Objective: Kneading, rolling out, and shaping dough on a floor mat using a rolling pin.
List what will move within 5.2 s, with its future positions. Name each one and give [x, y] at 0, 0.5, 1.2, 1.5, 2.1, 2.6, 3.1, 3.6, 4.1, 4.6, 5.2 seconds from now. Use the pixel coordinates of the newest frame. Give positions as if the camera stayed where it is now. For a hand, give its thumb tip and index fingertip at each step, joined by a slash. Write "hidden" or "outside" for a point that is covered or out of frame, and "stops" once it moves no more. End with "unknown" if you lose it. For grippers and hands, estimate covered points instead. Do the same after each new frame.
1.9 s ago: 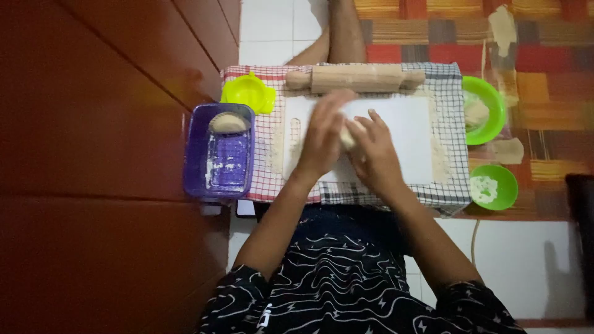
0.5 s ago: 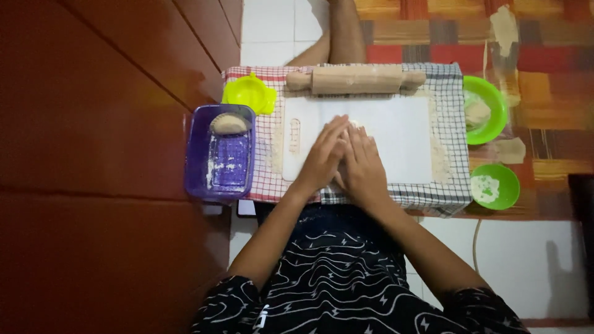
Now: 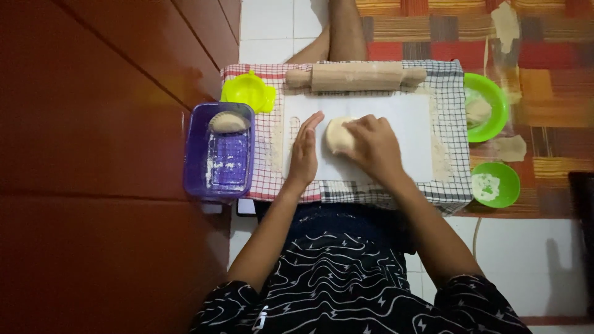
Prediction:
pale piece of dough: [344, 135] [352, 137] [352, 139] [360, 143] stops
wooden rolling pin: [356, 77] [356, 77] [356, 77] [360, 75] [361, 147] [356, 116] [359, 147] [358, 134] [359, 111] [355, 155] [353, 107]
left hand: [309, 130]/[324, 115] [336, 132]/[333, 114] [398, 135]/[387, 120] [380, 110]/[382, 93] [344, 131]/[336, 117] [347, 74]/[328, 60] [340, 144]/[334, 118] [340, 112]/[328, 103] [343, 69]/[322, 47] [340, 173]/[322, 139] [349, 59]/[323, 42]
right hand: [341, 152]/[343, 127] [368, 122]/[357, 125] [400, 82]/[406, 57] [383, 88]/[381, 60] [377, 168]/[386, 127] [370, 101]/[386, 72] [362, 161]/[377, 132] [371, 134]/[382, 110] [369, 86]/[388, 46] [355, 180]/[379, 145] [352, 77]/[377, 47]

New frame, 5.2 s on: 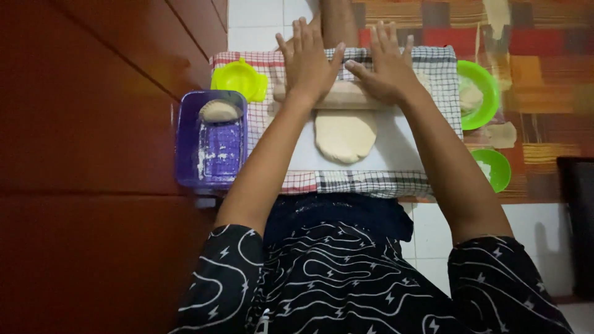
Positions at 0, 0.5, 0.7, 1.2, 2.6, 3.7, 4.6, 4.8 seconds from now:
pale piece of dough: [345, 130] [345, 130] [345, 130] [345, 130] [356, 146] [370, 155] [358, 127] [363, 125]
wooden rolling pin: [347, 95] [351, 144] [350, 148] [358, 98] [353, 73] stops
left hand: [342, 43]/[315, 25] [345, 170]/[323, 133] [345, 174]/[324, 137] [345, 37]/[324, 21] [339, 115]/[337, 103] [318, 105]/[336, 110] [340, 110]/[341, 104] [365, 137]/[358, 103]
right hand: [345, 63]/[372, 30] [341, 186]/[369, 138] [346, 186]/[369, 141] [357, 115]/[365, 85] [350, 106]/[357, 97] [385, 131]/[381, 127] [351, 143]/[374, 109] [384, 105]/[397, 86]

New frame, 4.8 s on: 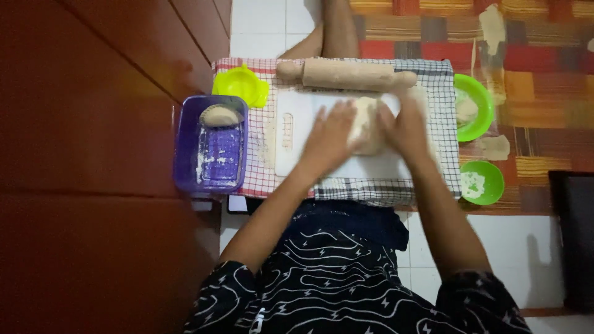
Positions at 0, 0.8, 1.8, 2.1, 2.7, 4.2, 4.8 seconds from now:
wooden rolling pin: [347, 75] [364, 134] [368, 148] [369, 122] [367, 147] [363, 115] [364, 84]
left hand: [361, 138]/[356, 107] [349, 144]/[330, 111] [356, 171]/[338, 138] [359, 115]/[341, 92] [349, 166]/[339, 135] [354, 184]/[350, 161] [355, 116]/[344, 102]
right hand: [380, 110]/[392, 94] [382, 157]/[388, 124] [366, 182]/[396, 136] [375, 125]/[399, 89] [364, 169]/[394, 128] [388, 140]/[393, 113] [385, 86]/[399, 74]

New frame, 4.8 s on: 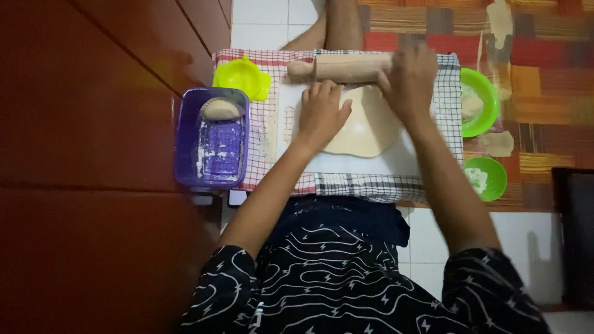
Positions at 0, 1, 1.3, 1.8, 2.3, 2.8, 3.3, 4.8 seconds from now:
pale piece of dough: [360, 122] [358, 124] [362, 125] [363, 128] [387, 95] [354, 131] [356, 129] [416, 126]
yellow dumpling press: [241, 80] [241, 80] [241, 80] [241, 80] [241, 80] [241, 80] [241, 80] [280, 59]
left hand: [350, 101]/[340, 87] [347, 108]/[343, 94] [346, 114]/[345, 101] [320, 91]/[344, 102] [309, 101]/[326, 111] [298, 111]/[330, 101] [288, 116]/[329, 95] [285, 71]/[279, 70]
right hand: [381, 71]/[395, 59] [377, 104]/[380, 95] [374, 106]/[375, 96] [384, 122]/[380, 112] [409, 89]/[411, 65] [411, 129]/[417, 86] [401, 114]/[395, 108] [468, 138]/[441, 110]

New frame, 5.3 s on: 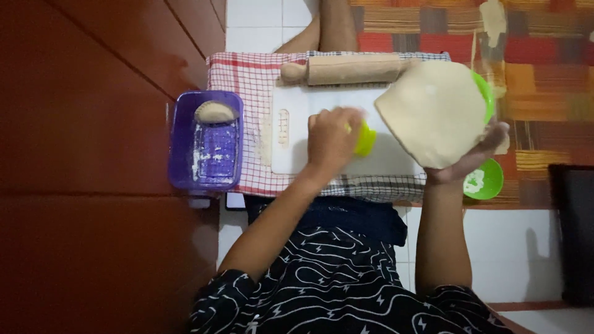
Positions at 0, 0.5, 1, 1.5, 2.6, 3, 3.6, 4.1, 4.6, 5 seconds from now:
pale piece of dough: [432, 113] [350, 136] [347, 136] [347, 135] [347, 130] [342, 126] [320, 111] [319, 106] stops
yellow dumpling press: [356, 137] hidden hidden hidden hidden hidden [338, 115] [335, 118] stops
left hand: [361, 115]/[358, 119] [324, 120]/[313, 117] [328, 130]/[308, 115] [328, 130]/[307, 118] [331, 129]/[310, 120] [327, 120]/[312, 123] [317, 105]/[300, 108] [310, 116]/[305, 111] [313, 117]/[308, 111] [307, 117]/[302, 114]
right hand: [503, 131]/[476, 97] [392, 118]/[370, 116] [390, 133]/[393, 126] [404, 132]/[391, 128] [415, 130]/[395, 117] [375, 147]/[377, 116] [306, 151]/[322, 110] [299, 151]/[315, 112] [303, 142]/[318, 111] [307, 138]/[319, 110]

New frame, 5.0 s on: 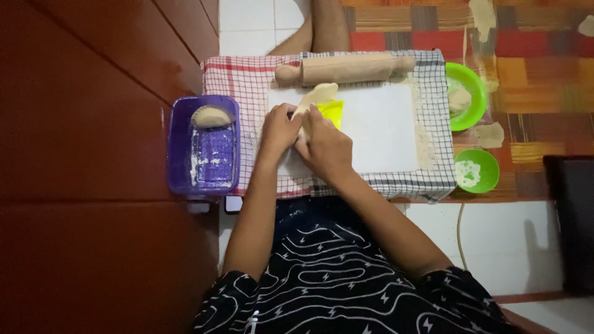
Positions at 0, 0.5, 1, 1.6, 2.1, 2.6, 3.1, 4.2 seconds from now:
pale piece of dough: [311, 103] [304, 111] [308, 112] [320, 114] [313, 132] stops
yellow dumpling press: [329, 116] [327, 123] [333, 127] [374, 124] [349, 115] [327, 108] [319, 112] [352, 90]
crimped half-moon dumpling: hidden hidden hidden hidden hidden hidden [332, 111] [298, 126]
left hand: [302, 116]/[297, 113] [304, 112]/[297, 111] [302, 112]/[302, 110] [308, 112]/[307, 124] [340, 120]/[333, 102] [322, 114]/[314, 90] [278, 109]/[286, 103] [309, 142]/[296, 109]
right hand: [302, 136]/[313, 108] [337, 103]/[345, 101] [344, 116]/[357, 100] [394, 106]/[380, 100] [371, 97]/[362, 84] [332, 123]/[335, 99] [358, 113]/[347, 98] [390, 104]/[385, 91]

